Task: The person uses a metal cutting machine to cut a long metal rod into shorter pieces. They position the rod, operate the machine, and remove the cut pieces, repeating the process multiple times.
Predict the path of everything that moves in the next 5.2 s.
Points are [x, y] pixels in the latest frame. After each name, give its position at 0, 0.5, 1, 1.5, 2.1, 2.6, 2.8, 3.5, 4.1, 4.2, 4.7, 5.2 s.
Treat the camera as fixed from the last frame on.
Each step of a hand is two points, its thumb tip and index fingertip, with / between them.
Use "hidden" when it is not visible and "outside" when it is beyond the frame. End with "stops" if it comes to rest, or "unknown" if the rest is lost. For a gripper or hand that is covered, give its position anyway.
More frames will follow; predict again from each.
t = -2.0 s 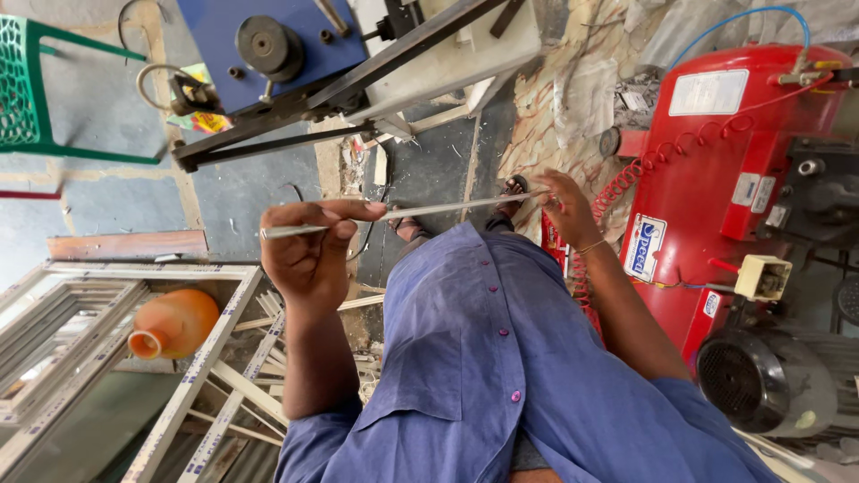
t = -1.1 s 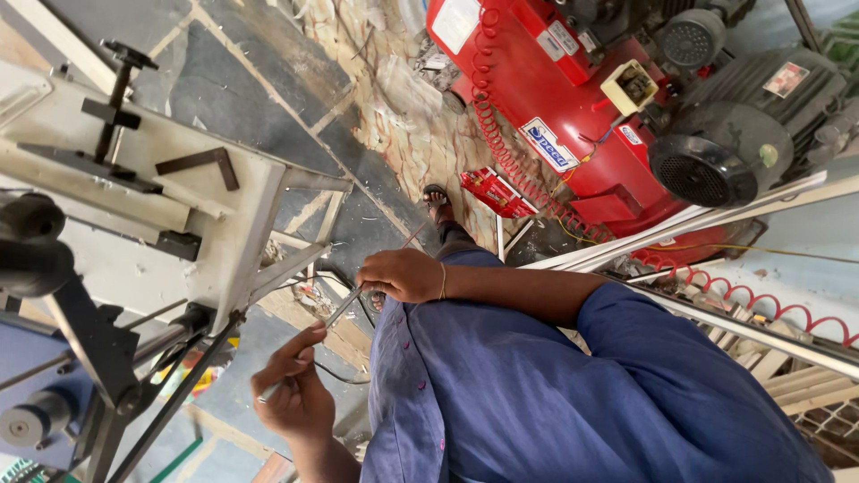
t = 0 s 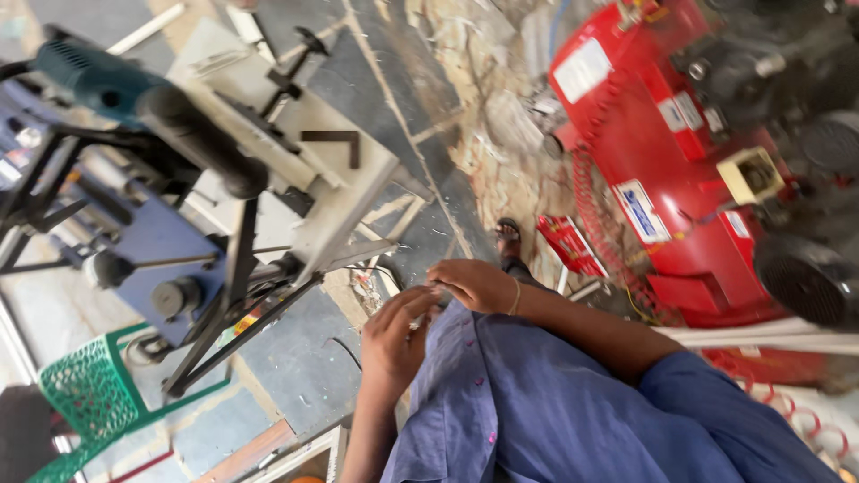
long thin metal rod: [432, 295] [440, 314] [404, 319] [359, 361] [309, 408] [296, 424] [307, 408] [311, 396] [285, 459] [288, 461] [303, 470] outside
left hand: [433, 310]/[432, 298] [438, 314]/[442, 293] [395, 333]/[381, 308] [305, 405]/[293, 396] [260, 465]/[242, 469] [253, 480]/outside [265, 465]/[244, 467] [297, 423]/[271, 422] outside outside outside outside
right hand: [439, 289]/[429, 280] [438, 302]/[416, 287] [415, 300]/[393, 294] [378, 344]/[371, 338] [356, 363]/[346, 368] [333, 389]/[318, 391] [346, 376]/[342, 378] [328, 341]/[314, 343] [297, 405]/[298, 404] [301, 399]/[303, 400] [303, 410]/[305, 415] [307, 453]/[310, 456]

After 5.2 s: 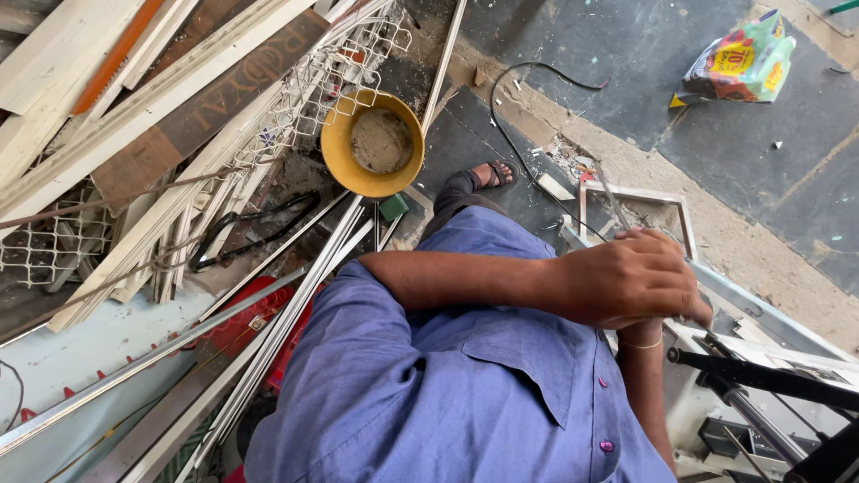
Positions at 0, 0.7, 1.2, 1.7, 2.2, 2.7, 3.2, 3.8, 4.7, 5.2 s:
long thin metal rod: [644, 262] [646, 299] [655, 287] [667, 313] [672, 275] [682, 315] [773, 229] [785, 240] [850, 168] [845, 159]
left hand: [677, 321]/[709, 316] [689, 403]/[673, 370] [682, 405]/[689, 375] [701, 389]/[679, 361] [805, 327]/[726, 339] [766, 356]/[690, 339] outside/[794, 301] [856, 280]/[755, 286] outside/[751, 277] [767, 268]/[680, 268]
right hand: [643, 254]/[636, 236] [646, 270]/[626, 280] [666, 256]/[645, 272] [665, 264]/[647, 279] [639, 263]/[623, 261] [667, 294]/[651, 290] [673, 303]/[639, 287] [677, 291]/[642, 282] [654, 300]/[623, 294] [642, 287]/[613, 277]

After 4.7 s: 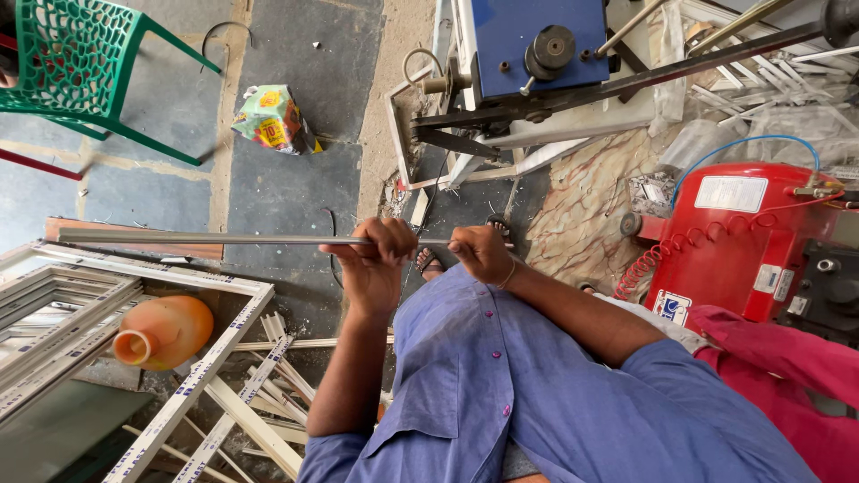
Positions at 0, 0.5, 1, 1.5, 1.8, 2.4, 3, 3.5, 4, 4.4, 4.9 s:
long thin metal rod: [289, 240] [287, 231] [310, 267] [337, 247] [344, 271] [367, 260] [430, 242] [438, 249] [431, 267] [443, 267] [448, 261]
left hand: [326, 250]/[384, 261] [372, 255]/[408, 271] [203, 329]/[247, 274] [364, 251]/[300, 245] [437, 244]/[415, 246] [406, 248]/[380, 259] [425, 245]/[402, 261] [436, 253]/[412, 263] [447, 270]/[432, 255] [446, 269]/[434, 260] [446, 262]/[434, 267]
right hand: [448, 248]/[459, 254] [441, 264]/[447, 270] [462, 235]/[474, 242] [471, 232]/[488, 220] [454, 238]/[473, 227] [473, 237]/[495, 217] [455, 238]/[479, 236] [458, 250]/[476, 241] [458, 263]/[469, 256] stops

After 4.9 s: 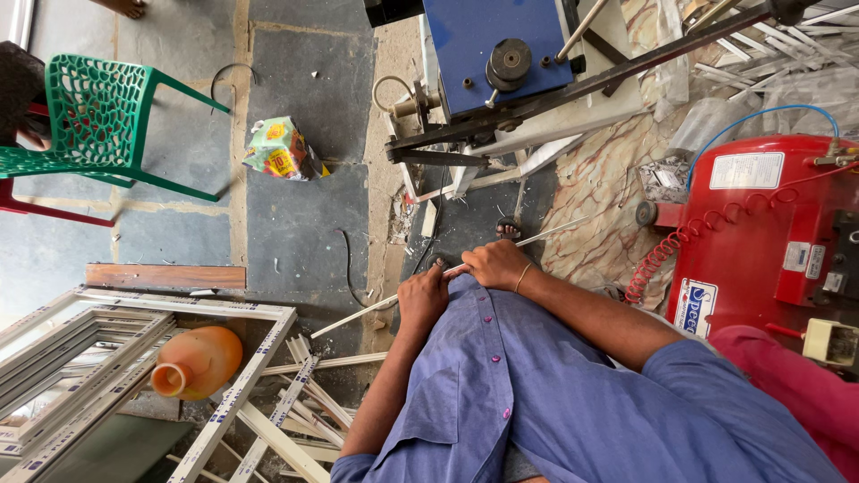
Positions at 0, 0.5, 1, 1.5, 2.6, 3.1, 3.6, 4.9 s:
long thin metal rod: [451, 272] [455, 269] [458, 281] [456, 271] [341, 235] [458, 104] [456, 215] [707, 280]
left hand: [449, 273]/[438, 279] [439, 281]/[420, 289] [441, 294]/[420, 307] [437, 282]/[418, 294] [397, 235]/[342, 208] [534, 204]/[518, 139] [462, 203]/[460, 178] [737, 345]/[793, 350]
right hand: [463, 270]/[476, 265] [471, 268]/[490, 259] [468, 279]/[495, 276] [464, 268]/[496, 264] [554, 259]/[558, 261] [570, 256]/[567, 263] [532, 260]/[538, 253] [595, 124]/[581, 118]

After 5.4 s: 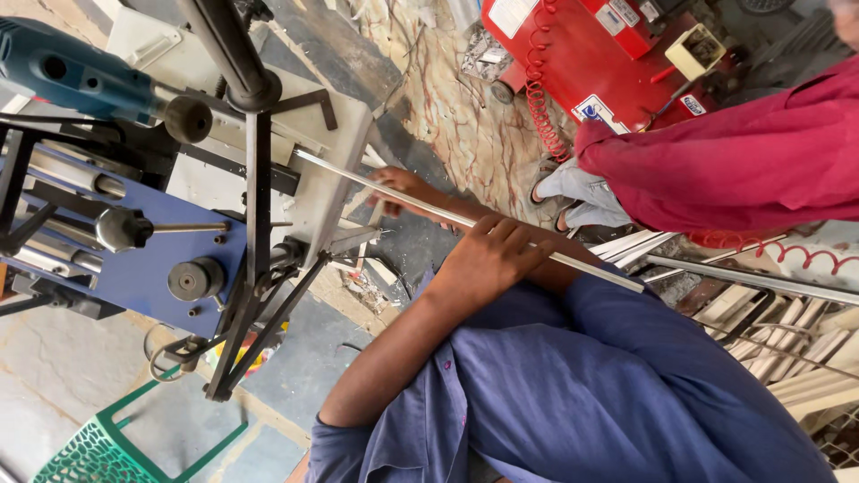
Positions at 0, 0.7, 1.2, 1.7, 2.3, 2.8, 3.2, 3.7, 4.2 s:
long thin metal rod: [463, 221] [415, 194] [340, 180] [309, 172] [312, 169] [312, 173] [313, 170] [305, 171] [323, 173]
left hand: [525, 263]/[548, 243] [442, 214]/[443, 204] [404, 257]/[386, 239] [407, 347]/[399, 338] [371, 314]/[366, 309] [371, 319]/[368, 316] [380, 311]/[378, 310] [369, 291]/[370, 289] [407, 324]/[402, 331]
right hand: [370, 183]/[360, 182] [490, 207]/[481, 227] [398, 207]/[400, 203] [348, 195]/[335, 181] [340, 199]/[336, 176] [350, 198]/[349, 174] [337, 191]/[344, 183] [341, 198]/[336, 180] [354, 187]/[347, 173]

